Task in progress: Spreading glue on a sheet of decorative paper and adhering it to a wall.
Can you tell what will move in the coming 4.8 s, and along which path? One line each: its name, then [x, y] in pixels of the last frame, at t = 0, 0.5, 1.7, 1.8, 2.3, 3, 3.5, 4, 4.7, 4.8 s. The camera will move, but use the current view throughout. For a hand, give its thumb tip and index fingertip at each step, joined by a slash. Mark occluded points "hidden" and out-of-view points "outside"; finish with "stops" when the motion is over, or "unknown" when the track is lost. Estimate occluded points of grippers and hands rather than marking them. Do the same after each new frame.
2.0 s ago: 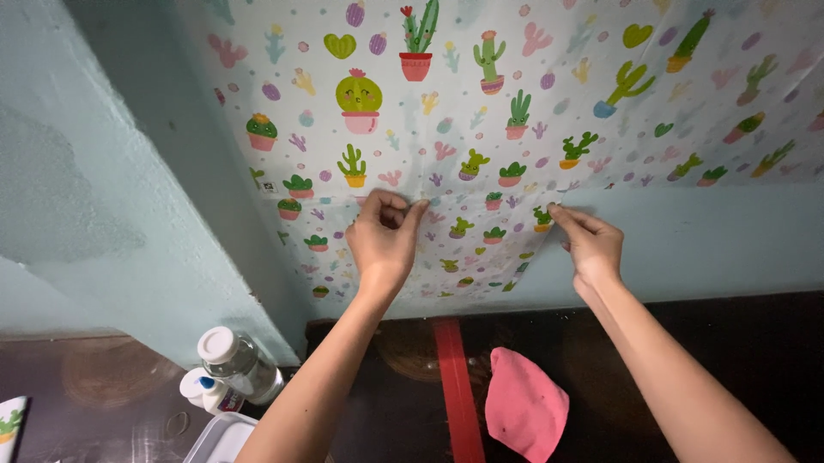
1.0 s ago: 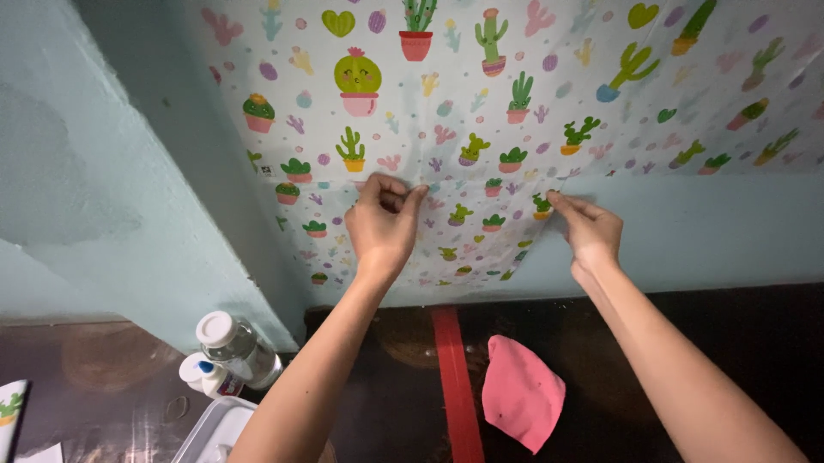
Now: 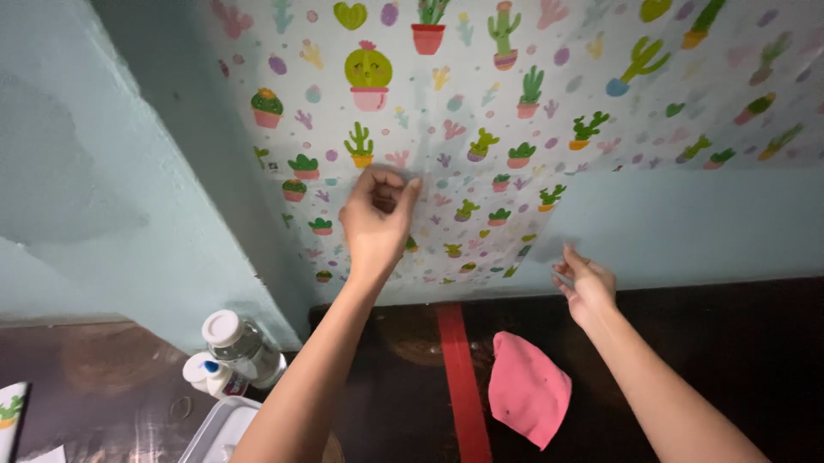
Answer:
left hand: [412, 180]/[401, 190] [424, 300]/[420, 304] [418, 261]/[413, 261] [416, 255]/[411, 258] [423, 232]/[417, 249] [421, 229]/[413, 249] [419, 234]/[409, 253] stops
right hand: [569, 246]/[569, 260] [538, 262]/[534, 258] [456, 238]/[457, 235] [456, 236]/[458, 233] [456, 237]/[460, 234] [516, 259]/[516, 258] [507, 248]/[510, 245] [447, 254]/[435, 221] [441, 237]/[417, 220] [445, 227]/[422, 212]

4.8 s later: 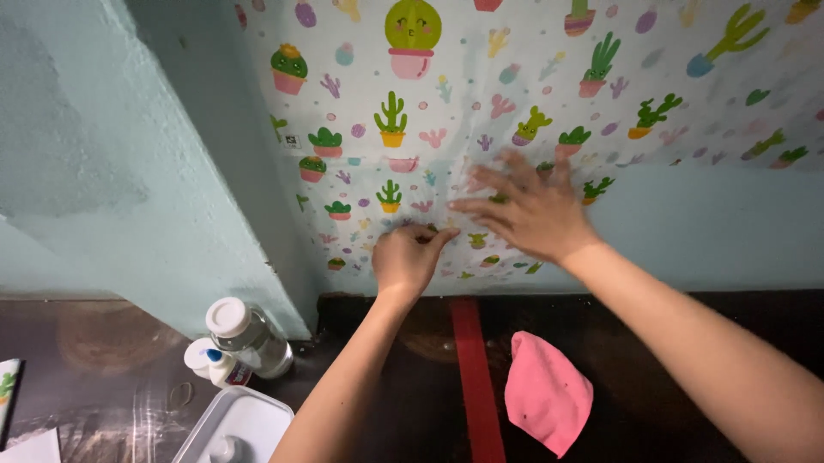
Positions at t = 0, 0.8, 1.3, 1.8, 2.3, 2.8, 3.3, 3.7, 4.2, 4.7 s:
left hand: [449, 231]/[435, 244] [455, 233]/[434, 249] [454, 234]/[433, 250] [455, 232]/[433, 250] [455, 232]/[435, 246] [454, 232]/[434, 247] [450, 227]/[425, 244] [426, 238]/[408, 269] [414, 247]/[402, 278] [414, 252]/[400, 281]
right hand: [475, 221]/[451, 203] [457, 183]/[496, 97] [459, 169]/[471, 72] [461, 176]/[476, 75] [458, 172]/[466, 91] [483, 149]/[484, 89] [477, 280]/[478, 281] [448, 273]/[446, 276] [442, 262]/[442, 272] [443, 263]/[443, 276]

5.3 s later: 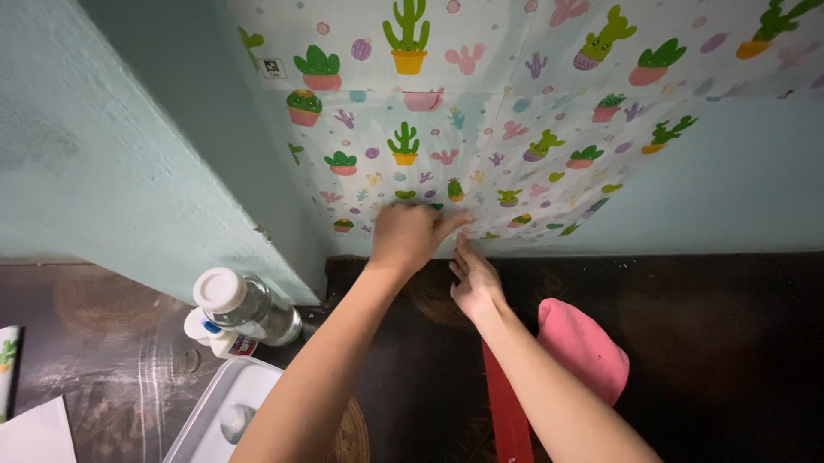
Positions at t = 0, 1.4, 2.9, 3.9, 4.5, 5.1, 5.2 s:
left hand: [463, 217]/[431, 237] [464, 240]/[438, 252] [467, 247]/[439, 257] [462, 245]/[435, 249] stops
right hand: [461, 231]/[461, 242] [564, 249]/[574, 242] [542, 243]/[532, 239] [579, 218]/[586, 187] [548, 199]/[538, 168] [517, 241]/[494, 212] [529, 206]/[501, 190]

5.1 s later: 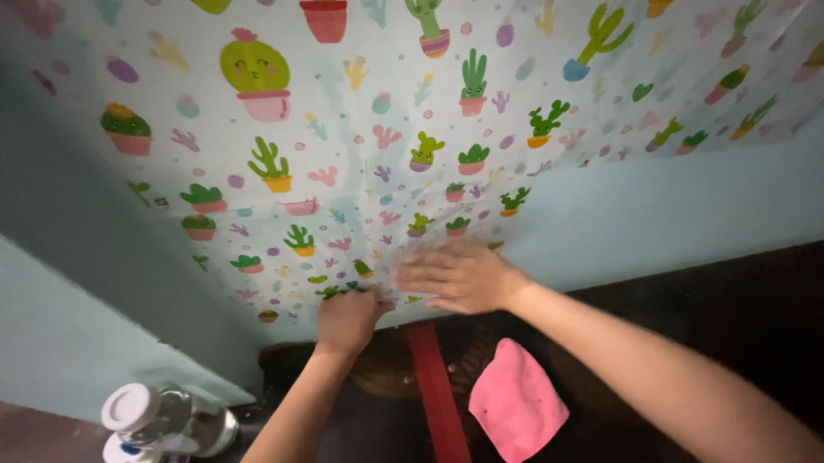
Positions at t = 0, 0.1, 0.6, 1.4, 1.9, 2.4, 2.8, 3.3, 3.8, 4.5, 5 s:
pink cloth: [518, 401] [518, 401] [518, 401] [518, 401] [518, 401] [518, 401] [518, 401] [504, 395] [479, 397] [448, 367] [479, 399]
left hand: [390, 307]/[364, 316] [389, 308]/[364, 318] [388, 307]/[364, 324] [390, 306]/[366, 321] [384, 305]/[366, 305] [373, 331]/[361, 336] [390, 380]/[385, 379] [402, 399]/[391, 397] [467, 413]/[458, 372] [462, 377]/[456, 376] [458, 415]/[453, 376]
right hand: [423, 301]/[397, 279] [426, 269]/[396, 260] [440, 236]/[410, 202] [438, 168]/[384, 178] [389, 203]/[344, 186] [482, 53]/outside [517, 356]/[516, 349] [505, 387]/[529, 367] [492, 379]/[500, 363] [473, 384]/[490, 345] [475, 373]/[485, 363]

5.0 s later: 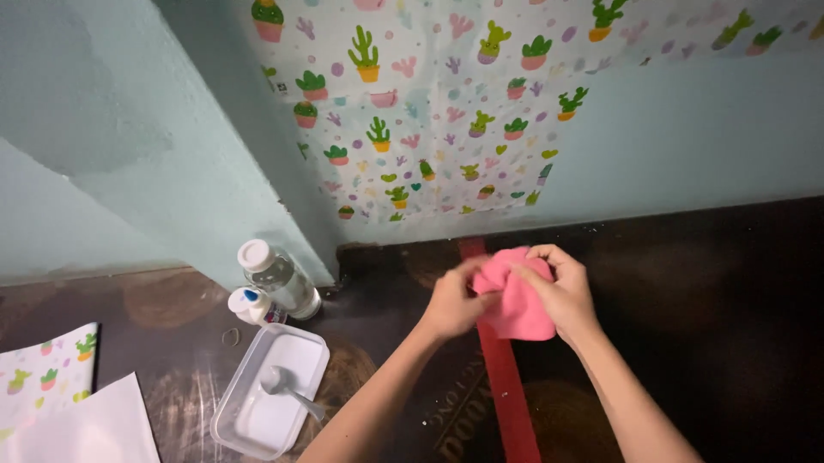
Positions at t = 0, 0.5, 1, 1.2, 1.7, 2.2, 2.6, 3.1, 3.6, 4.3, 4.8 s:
pink cloth: [516, 295] [518, 293] [529, 218] [522, 197] [471, 161] [534, 152] [584, 149] [513, 173] [582, 174] [567, 180] [569, 175]
left hand: [498, 297]/[495, 270] [502, 294]/[511, 271] [460, 247]/[460, 233] [455, 143]/[441, 76] [438, 142]/[456, 34] stops
right hand: [514, 269]/[523, 261] [506, 259]/[516, 245] [526, 182]/[543, 167] [517, 156]/[531, 148] [453, 116]/[469, 119] [541, 89]/[555, 87] [613, 91]/[619, 96] [516, 128]/[529, 125] [597, 120]/[610, 125] [562, 134]/[578, 140] [557, 134]/[567, 137]

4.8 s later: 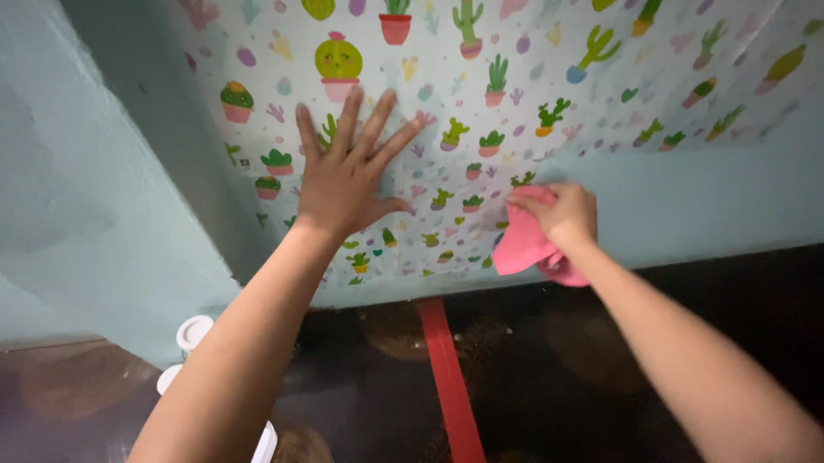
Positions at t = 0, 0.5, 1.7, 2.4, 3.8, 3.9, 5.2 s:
pink cloth: [528, 238] [530, 241] [501, 260] [481, 235] [441, 223] [432, 221] [411, 212]
left hand: [405, 210]/[419, 118] [403, 206]/[419, 119] [404, 211]/[418, 120] [406, 214]/[417, 123] [411, 195]/[417, 130] [403, 178]/[417, 130] [390, 175]/[412, 139]
right hand: [514, 202]/[524, 204] [510, 210]/[519, 209] [482, 234]/[509, 229] [477, 198]/[503, 211] [437, 185]/[467, 196] [425, 188]/[457, 201] [409, 173]/[436, 178]

